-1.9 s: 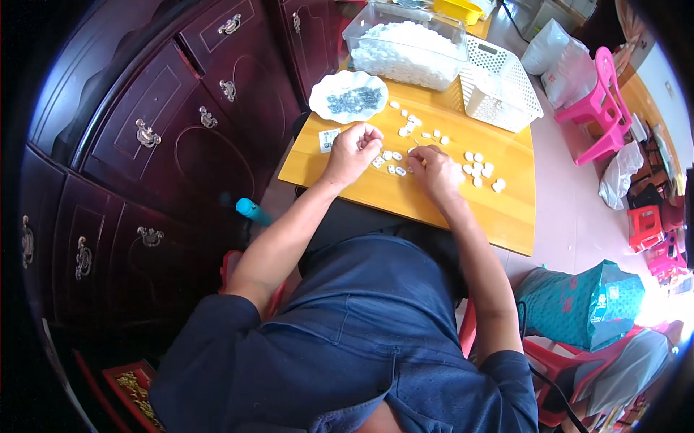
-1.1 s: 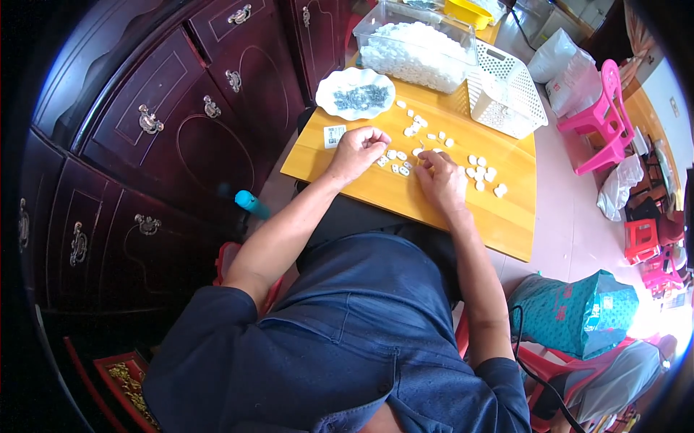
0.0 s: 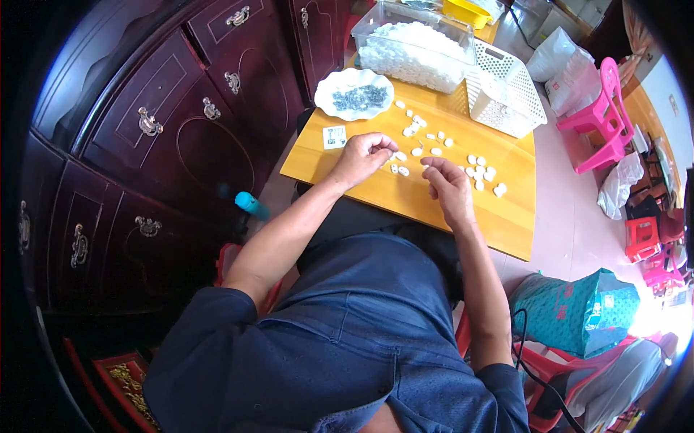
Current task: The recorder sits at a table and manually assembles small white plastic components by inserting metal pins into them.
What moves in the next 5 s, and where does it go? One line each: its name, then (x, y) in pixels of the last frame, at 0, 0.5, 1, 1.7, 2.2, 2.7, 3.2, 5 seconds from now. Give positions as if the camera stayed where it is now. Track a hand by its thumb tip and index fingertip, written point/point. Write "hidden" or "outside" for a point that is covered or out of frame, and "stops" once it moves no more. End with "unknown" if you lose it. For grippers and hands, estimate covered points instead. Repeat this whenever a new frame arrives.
small white plastic piece: (425, 166) (420, 177) (421, 170) (415, 174) (415, 175) (411, 177) (423, 171) (416, 173)
left hand: (390, 154)/(395, 153) (405, 165)/(408, 159) (408, 166)/(411, 159) (406, 168)/(410, 156) (407, 167)/(409, 158) (407, 172)/(409, 161) (390, 150)/(394, 139) (405, 164)/(411, 161)
right hand: (428, 169)/(424, 165) (424, 173)/(420, 169) (423, 173)/(418, 173) (415, 174)/(410, 178) (413, 175)/(410, 181) (411, 178)/(411, 183) (423, 171)/(419, 178) (418, 174)/(414, 179)

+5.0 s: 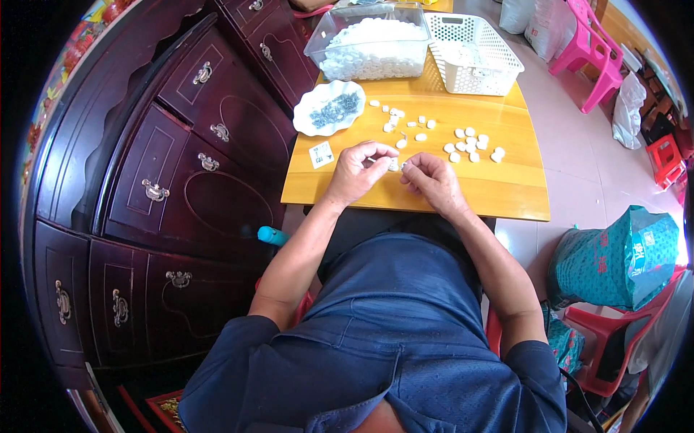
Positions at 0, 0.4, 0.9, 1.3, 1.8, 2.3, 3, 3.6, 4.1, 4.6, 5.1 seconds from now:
left hand: (389, 160)/(394, 156) (389, 162)/(395, 158) (391, 164)/(396, 161) (390, 165)/(396, 160) (393, 168)/(400, 163) (394, 167)/(400, 162) (395, 169)/(400, 165) (407, 176)/(403, 145) (405, 174)/(403, 157) stops

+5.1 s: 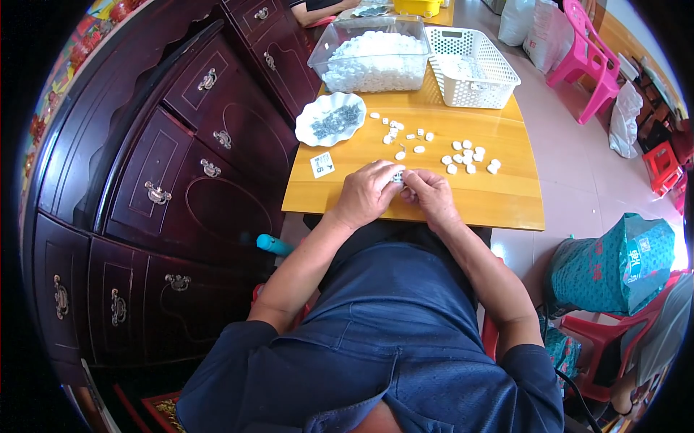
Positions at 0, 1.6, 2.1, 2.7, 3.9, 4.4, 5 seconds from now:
small white plastic insert: hidden hidden hidden (407, 167) (408, 163) (423, 166) (431, 162)
left hand: (400, 183)/(401, 168) (377, 163)/(375, 159) (384, 154)/(386, 149) (395, 165)/(402, 155) (390, 159)/(395, 155) (371, 155)/(371, 154) (392, 150)/(393, 150)
right hand: (406, 172)/(398, 182) (461, 161)/(464, 167) (465, 159)/(469, 164) (412, 165)/(404, 171) (414, 165)/(411, 170) (426, 166)/(429, 169) (437, 162)/(438, 163)

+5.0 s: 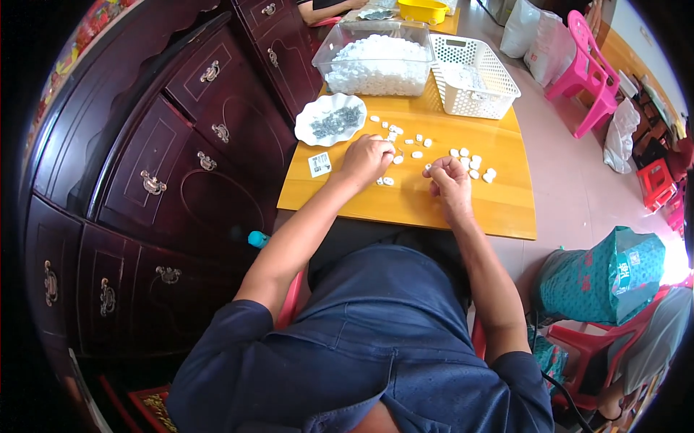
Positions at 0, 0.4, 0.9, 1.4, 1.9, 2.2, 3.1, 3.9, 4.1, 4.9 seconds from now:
small white plastic insert: (427, 168) (429, 165) (426, 170) (425, 171) (421, 172) (416, 176) (406, 177) (406, 177) (405, 178) (410, 179)
left hand: (389, 154)/(390, 154) (399, 148)/(398, 149) (392, 137)/(388, 137) (389, 165)/(393, 164) (387, 162)/(393, 163) (389, 164)/(393, 163) (400, 169)/(403, 160) stops
right hand: (433, 168)/(434, 169) (433, 167)/(431, 164) (431, 169)/(428, 167) (430, 169)/(428, 166) (425, 171)/(425, 169) (419, 174)/(419, 172) (410, 176)/(413, 172) (409, 178)/(414, 174) (409, 178)/(414, 174) (410, 179)/(422, 177)

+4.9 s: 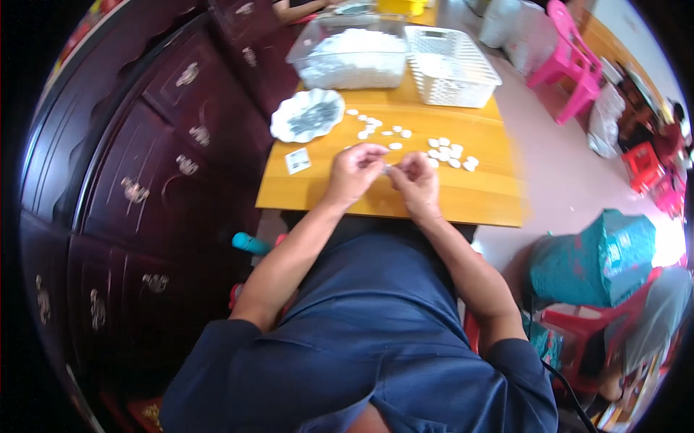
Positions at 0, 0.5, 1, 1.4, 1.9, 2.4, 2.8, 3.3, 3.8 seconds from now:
small white plastic insert: (387, 169) (373, 164) (381, 164) (381, 162) (393, 161) stops
left hand: (380, 161)/(383, 151) (369, 158)/(375, 148) (343, 125)/(346, 98) (482, 298)/(507, 253) (411, 207)/(423, 195) (345, 149)/(345, 140) (345, 145)/(341, 145) (449, 236)/(479, 213) (445, 240)/(458, 233)
right hand: (387, 169)/(399, 167) (379, 165)/(384, 162) (382, 163)/(388, 159) stops

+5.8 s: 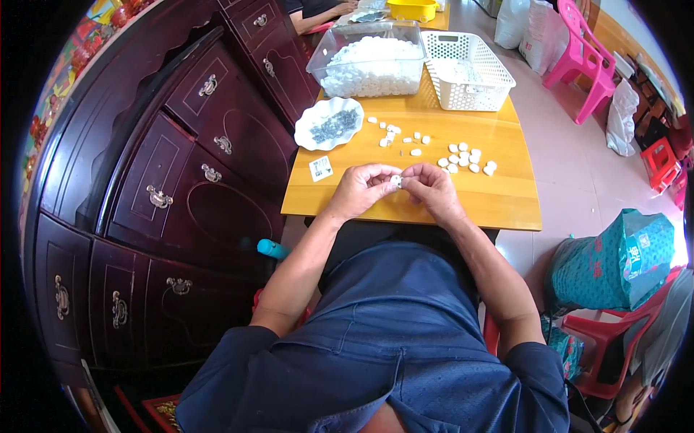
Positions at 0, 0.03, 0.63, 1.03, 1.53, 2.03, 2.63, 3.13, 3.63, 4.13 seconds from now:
left hand: (396, 185)/(401, 174) (396, 185)/(401, 173) (397, 185)/(400, 176) (396, 187)/(400, 178) (403, 198)/(405, 176) (401, 191)/(401, 174) (399, 188)/(402, 172) stops

